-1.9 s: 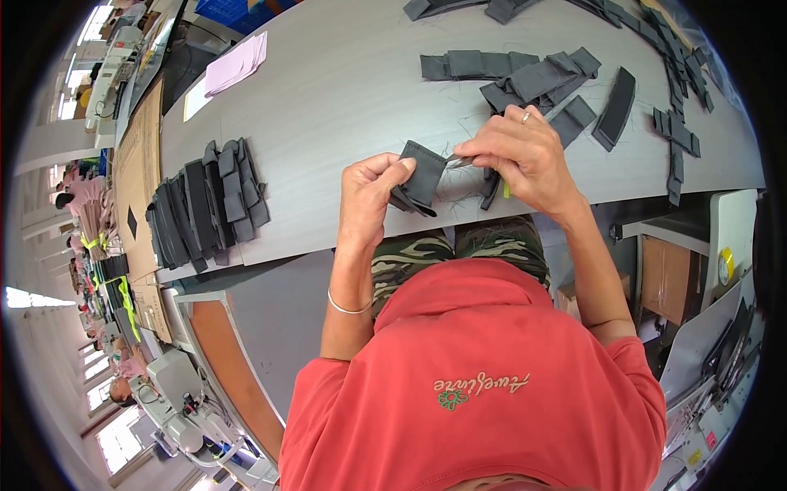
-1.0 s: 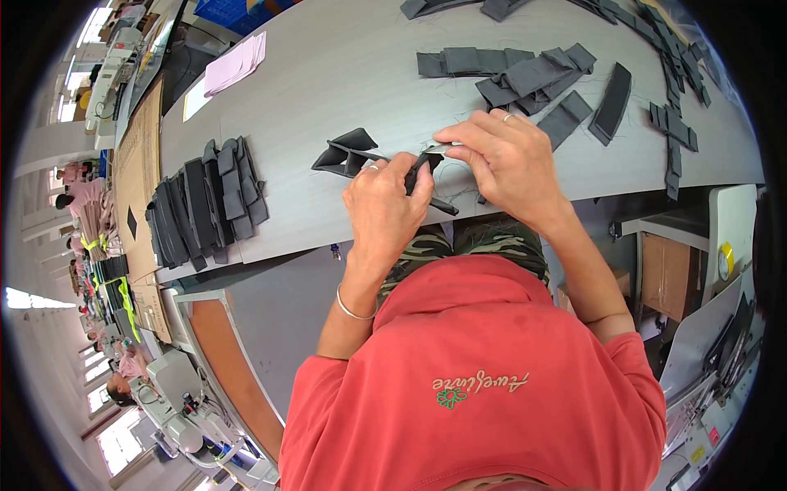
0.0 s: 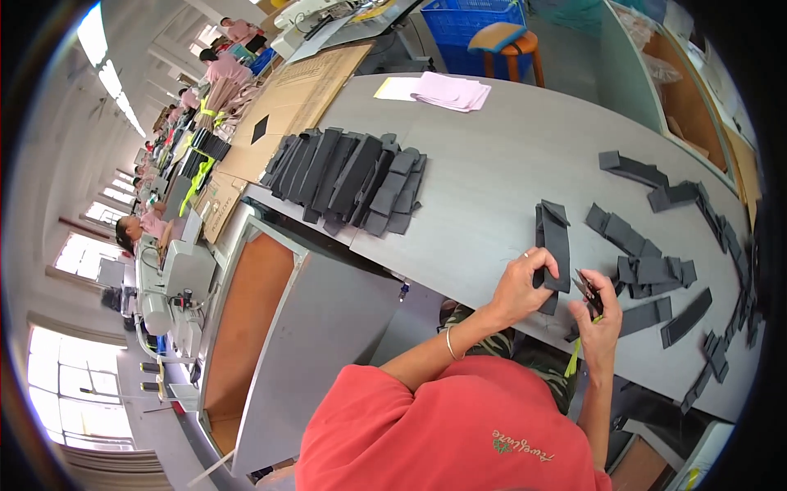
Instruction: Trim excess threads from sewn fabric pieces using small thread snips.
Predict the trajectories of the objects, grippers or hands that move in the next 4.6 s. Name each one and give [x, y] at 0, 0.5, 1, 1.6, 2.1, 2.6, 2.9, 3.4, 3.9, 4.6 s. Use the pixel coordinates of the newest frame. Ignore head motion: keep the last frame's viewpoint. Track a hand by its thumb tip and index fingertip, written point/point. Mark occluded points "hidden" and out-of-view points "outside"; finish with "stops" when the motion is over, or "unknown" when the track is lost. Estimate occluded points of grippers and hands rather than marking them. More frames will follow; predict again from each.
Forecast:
thread snips with neon yellow ribbon: [590, 292] [578, 296] [586, 300] [598, 271] [571, 289] [591, 295] [588, 294] [592, 297] [594, 295] [619, 290]
dark grey sewn fabric strip: [553, 249] [557, 256] [560, 271] [549, 245] [551, 244] [549, 248] [553, 253] [557, 258] [570, 277] [580, 298]
left hand: [551, 284]/[548, 275] [554, 285]/[551, 273] [546, 292]/[556, 280] [542, 249]/[544, 230] [548, 250]/[550, 235] [542, 246]/[543, 232] [546, 252]/[547, 237] [548, 252]/[550, 237] [563, 265]/[569, 252] [559, 321]/[557, 309]
right hand: [573, 297]/[582, 276] [563, 294]/[569, 290] [571, 299]/[575, 295] [586, 275]/[594, 262] [567, 293]/[573, 284] [580, 295]/[585, 287] [575, 293]/[580, 284] [579, 297]/[586, 289] [579, 293]/[584, 281] [611, 273]/[609, 277]

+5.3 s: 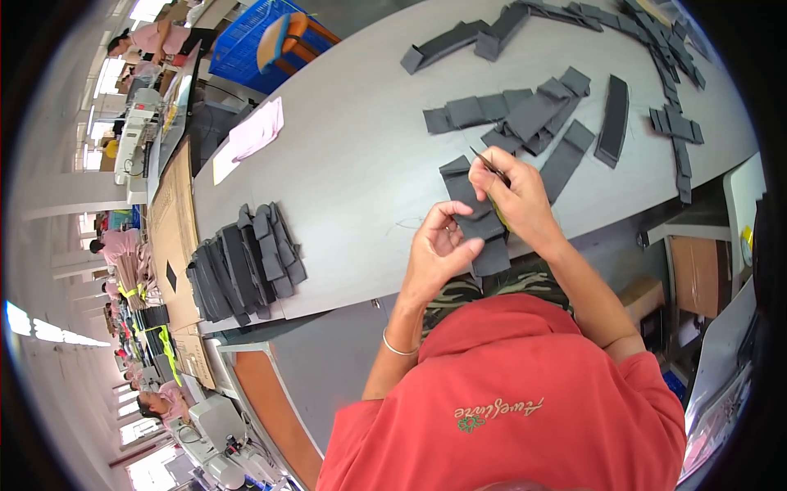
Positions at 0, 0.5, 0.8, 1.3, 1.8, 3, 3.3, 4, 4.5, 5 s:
thread snips with neon yellow ribbon: [492, 168] [493, 163] [497, 165] [479, 182] [463, 187] [470, 240] [489, 242] [489, 243] [485, 226] [478, 234]
dark grey sewn fabric strip: [475, 215] [470, 210] [474, 213] [456, 195] [418, 181] [438, 232] [462, 241] [438, 234] stops
left hand: [479, 245]/[465, 210] [472, 250]/[465, 244] [462, 228]/[456, 240] [465, 239]/[471, 217] [441, 231]/[441, 212] [457, 261]/[448, 239] [485, 276]/[477, 263] [451, 258]/[446, 236] stops
right hand: [473, 173]/[475, 181] [472, 172]/[478, 184] [473, 172]/[479, 185] [460, 190]/[469, 200] [443, 198]/[453, 209] [451, 248]/[456, 252] [469, 249]/[473, 254] [484, 248]/[481, 236] [481, 232]/[483, 223] [475, 238]/[479, 232]

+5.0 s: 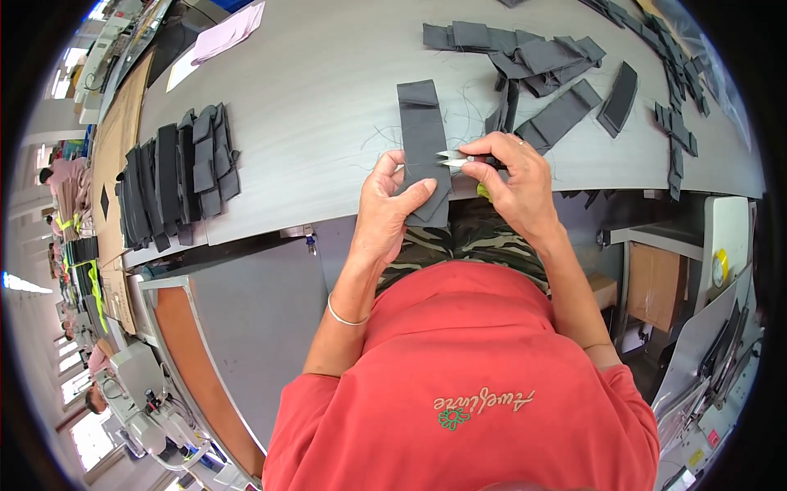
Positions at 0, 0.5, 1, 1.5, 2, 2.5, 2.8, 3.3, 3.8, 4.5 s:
thread snips with neon yellow ribbon: [469, 158] [450, 172] [466, 164] [483, 184] [534, 173] [510, 170] [460, 166] [433, 170] [473, 158] [489, 144]
dark grey sewn fabric strip: [424, 152] [431, 155] [434, 162] [450, 166] [426, 154] [414, 145] [423, 143] [420, 135] [442, 147] [439, 146]
left hand: [433, 179]/[420, 156] [437, 196]/[424, 170] [437, 201]/[425, 180] [446, 208]/[442, 174] [425, 193]/[419, 159] [417, 183]/[408, 148] [426, 183]/[407, 140] [424, 188]/[405, 141] [448, 205]/[420, 133] [439, 133]/[408, 106]
right hand: [465, 162]/[470, 156] [451, 176]/[452, 167] [450, 180]/[450, 160] [462, 190]/[457, 183] [499, 165]/[506, 179] [488, 186]/[486, 159] [454, 173]/[451, 159] [448, 172]/[446, 160] [459, 167]/[461, 127] [470, 150]/[467, 119]

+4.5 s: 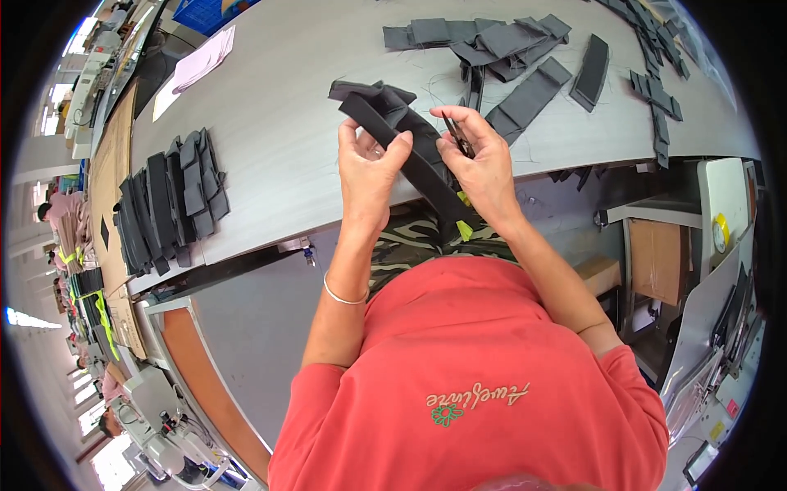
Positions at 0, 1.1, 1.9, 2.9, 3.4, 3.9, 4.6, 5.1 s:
thread snips with neon yellow ribbon: [459, 136] [472, 86] [476, 155] [476, 154] [478, 154] [485, 155] [480, 161] [497, 164]
dark grey sewn fabric strip: [409, 145] [420, 141] [428, 140] [430, 144] [431, 145] [432, 145] [435, 146] [442, 149]
left hand: [406, 132]/[375, 110] [426, 128]/[394, 114] [429, 137]/[402, 109] [428, 144]/[403, 110] [431, 144]/[407, 112] [432, 147]/[405, 111] [435, 148]/[407, 111] [440, 153]/[420, 116]
right hand: [441, 145]/[434, 114] [464, 90]/[453, 75] [481, 156]/[481, 148] [484, 153]/[482, 151] [482, 156]/[479, 151] [490, 157]/[487, 150] [488, 164]/[485, 156] [495, 165]/[488, 157]

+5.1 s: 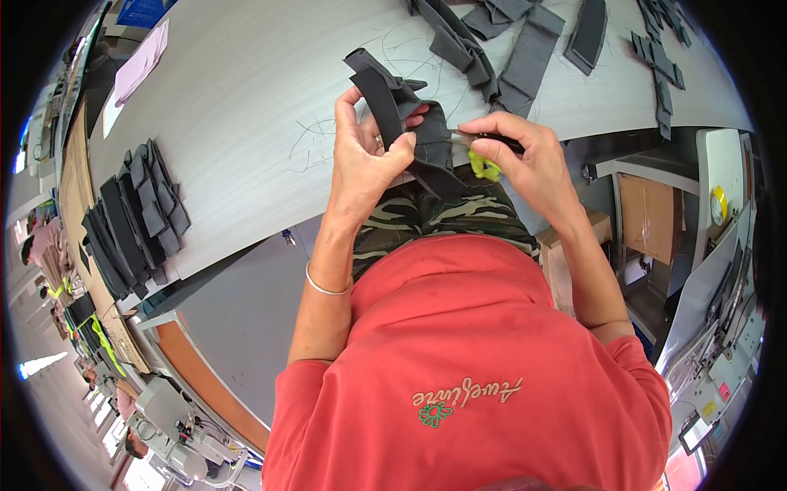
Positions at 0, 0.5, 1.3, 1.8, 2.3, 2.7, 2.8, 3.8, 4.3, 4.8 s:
thread snips with neon yellow ribbon: [480, 139] [465, 144] [445, 147] [490, 113] [454, 105] [450, 103] [444, 110] [431, 131] [416, 190] [442, 182]
dark grey sewn fabric strip: [411, 125] [409, 125] [410, 126] [405, 142] [400, 156] [393, 157] [388, 162] [392, 182] [384, 188] [381, 188]
left hand: [409, 132]/[382, 87] [406, 132]/[377, 89] [407, 134]/[378, 89] [412, 150]/[383, 103] [406, 150]/[388, 125] [399, 168]/[391, 113] [394, 167]/[384, 114] [379, 156]/[371, 178] [373, 155]/[365, 175] [368, 154]/[363, 173]
right hand: [477, 141]/[468, 130] [476, 147]/[473, 140] [452, 144]/[454, 141] [456, 130]/[452, 100] [412, 112]/[415, 115] [417, 114]/[423, 136] [413, 117]/[418, 130] [396, 149]/[393, 131] [423, 176]/[408, 177] [424, 187]/[419, 166]

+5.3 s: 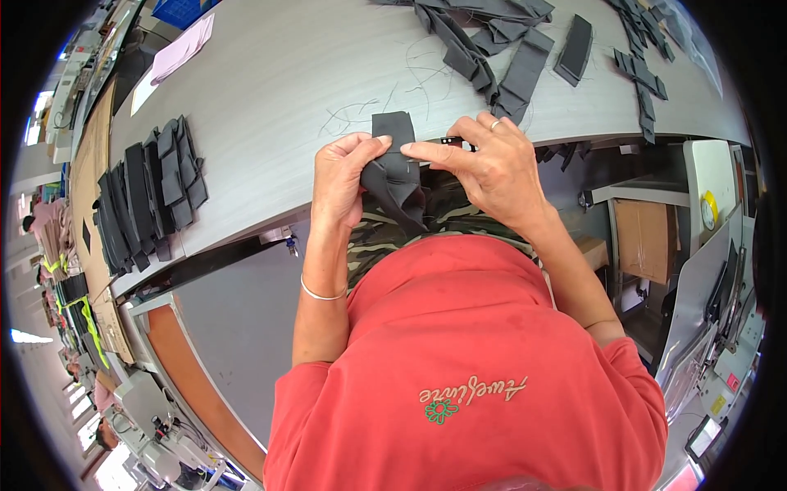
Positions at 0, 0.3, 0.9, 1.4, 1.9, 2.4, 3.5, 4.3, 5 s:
thread snips with neon yellow ribbon: [450, 144] [466, 142] [447, 129] [434, 145] [446, 144] [461, 108] [453, 104] [468, 100] [450, 89]
dark grey sewn fabric strip: [396, 169] [399, 171] [400, 160] [402, 162] [395, 143] [415, 116] [367, 104] [350, 110] [377, 130]
left hand: [384, 135]/[380, 149] [389, 135]/[383, 151] [385, 123]/[384, 138] [389, 127]/[387, 140] [375, 98]/[383, 117] [431, 136]/[379, 82] [355, 121]/[347, 85] [347, 137]/[354, 96] [345, 117]/[374, 93]
right hand: [444, 155]/[414, 147] [463, 151]/[420, 141] [452, 138]/[436, 117] [452, 142]/[438, 137] [421, 157]/[419, 113] [436, 109]/[435, 91] [432, 105]/[432, 106] [439, 103]/[433, 103] [420, 97]/[425, 104]

